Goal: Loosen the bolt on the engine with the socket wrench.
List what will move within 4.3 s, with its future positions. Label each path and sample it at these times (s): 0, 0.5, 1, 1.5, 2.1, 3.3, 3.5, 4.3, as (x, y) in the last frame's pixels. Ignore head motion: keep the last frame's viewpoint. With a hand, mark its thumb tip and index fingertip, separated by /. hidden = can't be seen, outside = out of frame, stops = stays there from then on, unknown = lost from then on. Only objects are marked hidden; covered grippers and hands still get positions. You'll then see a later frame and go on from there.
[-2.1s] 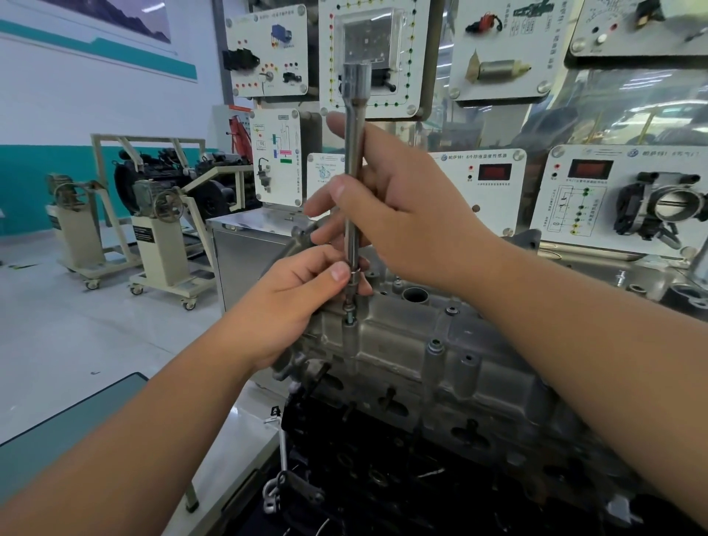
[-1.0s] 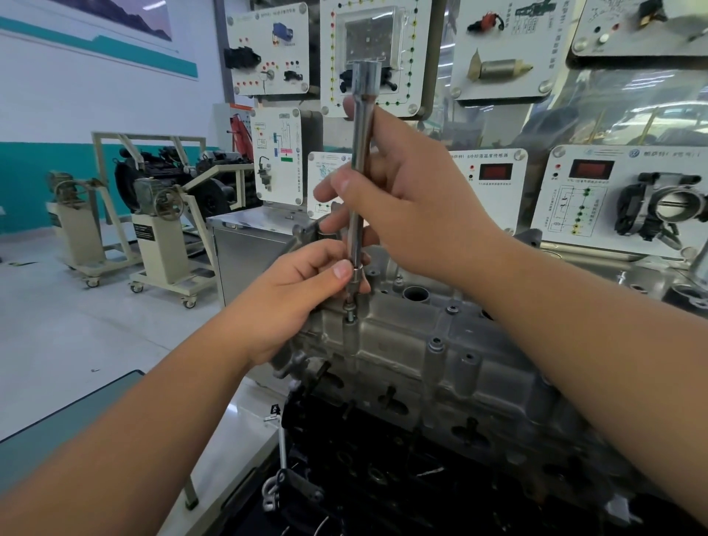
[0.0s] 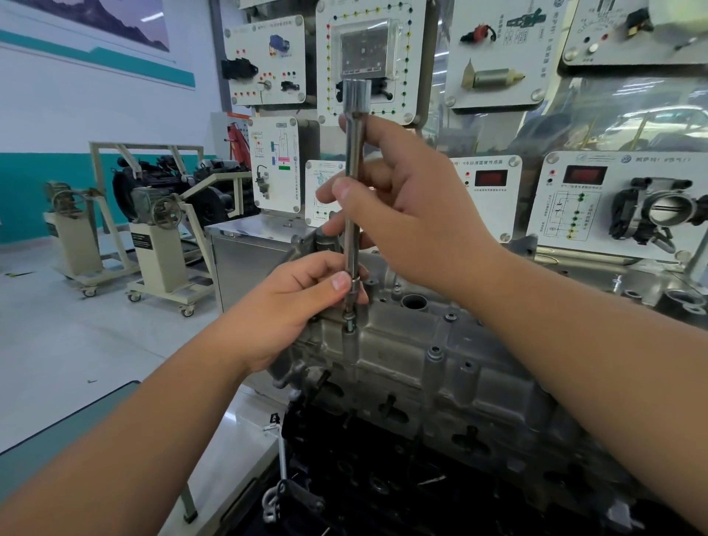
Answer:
right hand: (335, 177)/(332, 122) (330, 173)/(335, 127) (337, 170)/(334, 131) (332, 182)/(321, 140) (326, 179)/(331, 130) (326, 186)/(325, 126) (335, 181)/(324, 133) (335, 184)/(322, 137)

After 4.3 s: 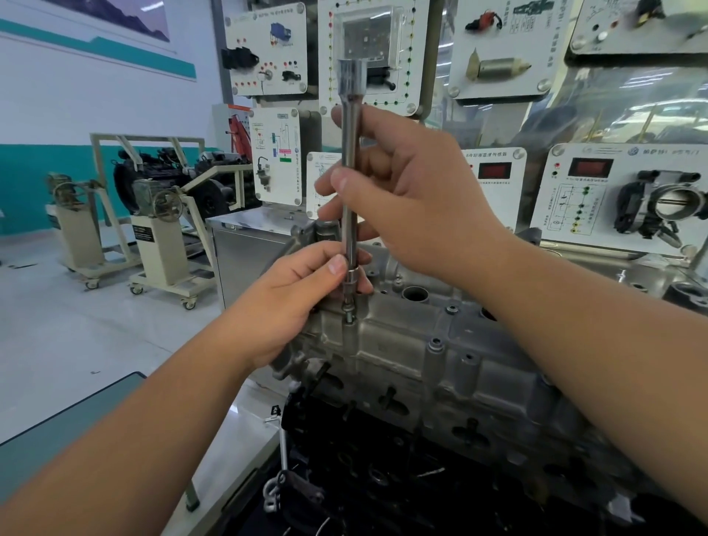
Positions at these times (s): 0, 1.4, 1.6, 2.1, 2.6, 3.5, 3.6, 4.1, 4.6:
chrome socket wrench extension bar: (350, 182) (345, 182) (348, 184) (348, 184) (340, 183) (348, 183) (345, 184) (351, 182) (307, 178)
left hand: (348, 256)/(372, 260) (354, 263)/(368, 266) (349, 260)/(368, 261) (352, 262)/(369, 264) (359, 268)/(368, 270) (353, 264)/(365, 261) (349, 257)/(371, 258) (348, 258)/(368, 267) (343, 247)/(346, 254)
right hand: (334, 171)/(321, 120) (329, 179)/(318, 122) (343, 179)/(327, 149) (336, 180)/(318, 139) (326, 188)/(318, 128) (336, 171)/(322, 117) (340, 177)/(313, 121) (332, 179)/(319, 146) (331, 267)/(328, 240)

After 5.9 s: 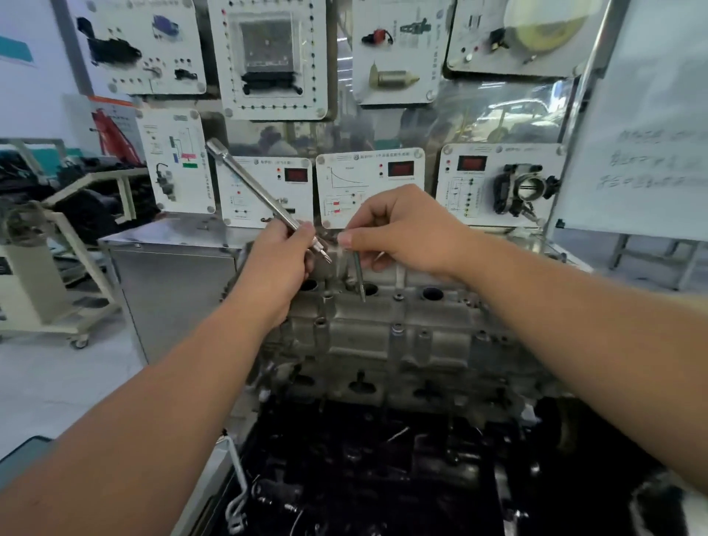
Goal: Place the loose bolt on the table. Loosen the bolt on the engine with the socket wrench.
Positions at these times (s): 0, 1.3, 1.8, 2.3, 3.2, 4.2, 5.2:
chrome socket wrench extension bar: (269, 200) hidden hidden hidden (397, 212) (407, 230) (408, 230)

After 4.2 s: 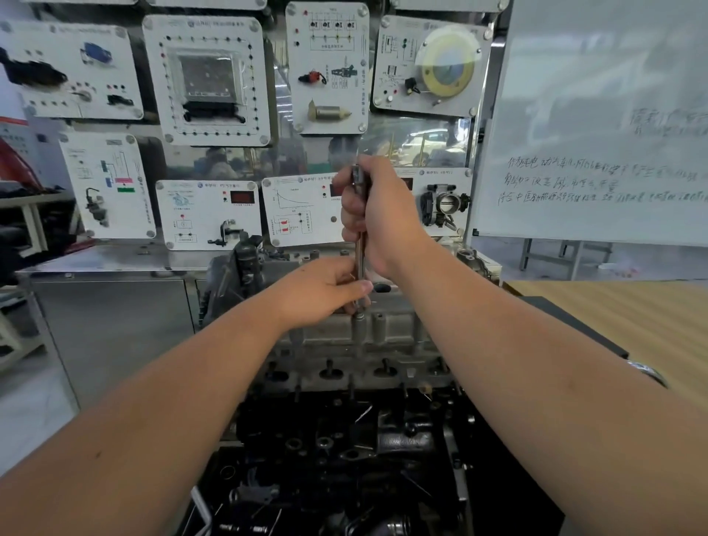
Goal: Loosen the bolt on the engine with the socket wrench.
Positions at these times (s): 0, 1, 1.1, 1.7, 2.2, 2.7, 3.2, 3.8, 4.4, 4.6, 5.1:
left hand: (365, 284)/(370, 285) (368, 268)/(367, 284) (368, 275)/(368, 286) (368, 277)/(371, 286) (373, 272)/(366, 295) (370, 274)/(371, 290) (375, 270)/(369, 287) (372, 274)/(374, 283) (371, 278)/(374, 285) (378, 279)/(369, 289) (370, 277)/(369, 290)
right hand: (361, 166)/(340, 190) (364, 153)/(339, 177) (360, 151)/(330, 177) (361, 153)/(333, 179) (356, 155)/(336, 187) (354, 152)/(328, 187) (363, 152)/(334, 176) (356, 150)/(326, 174) (363, 146)/(337, 184) (361, 141)/(348, 182) (359, 148)/(342, 188)

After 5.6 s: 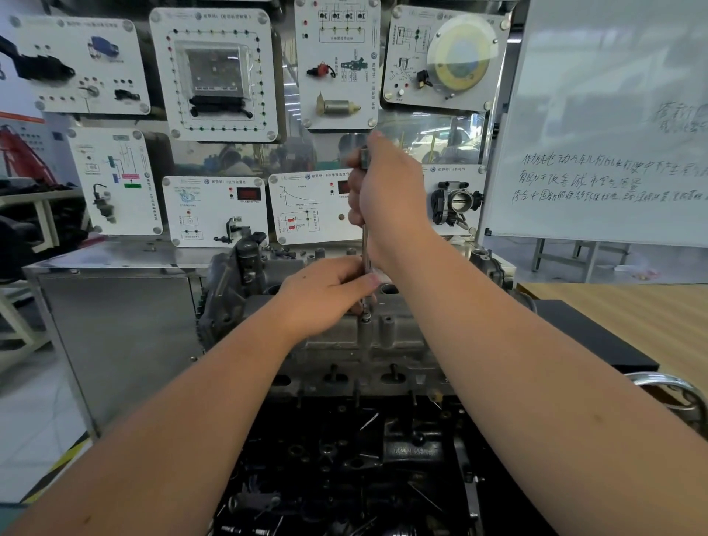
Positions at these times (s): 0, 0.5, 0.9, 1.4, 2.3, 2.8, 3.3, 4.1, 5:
chrome socket wrench extension bar: (365, 230) (363, 222) (370, 226) (365, 257) (364, 228) (359, 231) (363, 265) (366, 245) (369, 245)
right hand: (370, 146)/(347, 169) (361, 134)/(338, 167) (368, 149)/(351, 169) (368, 150)/(346, 168) (353, 156)/(356, 173) (348, 151)/(358, 169) (350, 154)/(355, 168) (357, 147)/(368, 167) (381, 132)/(360, 167)

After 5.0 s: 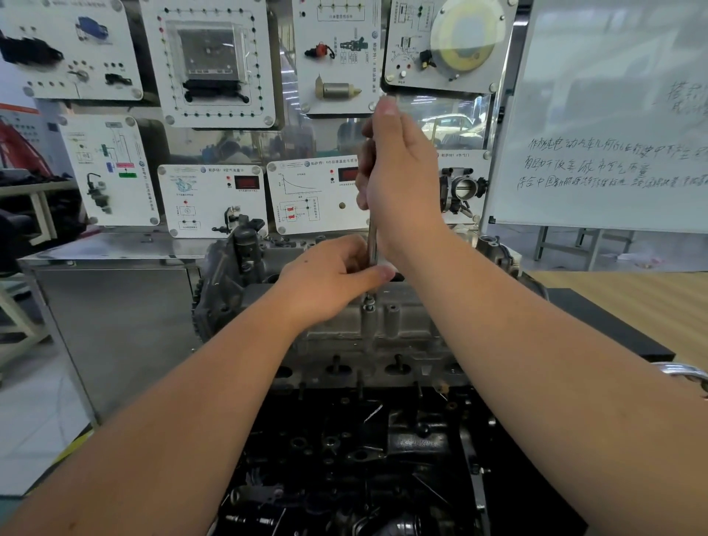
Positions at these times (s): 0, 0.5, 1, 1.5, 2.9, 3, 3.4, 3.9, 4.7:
chrome socket wrench extension bar: (373, 230) (371, 248) (386, 202) (383, 202) (362, 205) (362, 204) (370, 203) (373, 194) (371, 205)
left hand: (395, 265)/(374, 273) (396, 266)/(375, 275) (391, 268)/(379, 276) (391, 273)/(388, 272) (384, 259)/(384, 273) (379, 266)/(382, 275) (388, 257)/(381, 273) (391, 262)/(371, 269) (383, 263)/(391, 270)
right hand: (386, 105)/(364, 145) (373, 120)/(359, 145) (376, 139)/(368, 163) (370, 139)/(363, 162) (347, 159)/(343, 159) (351, 162)/(340, 120) (358, 121)/(368, 151) (353, 109)/(387, 124) (358, 124)/(353, 131)

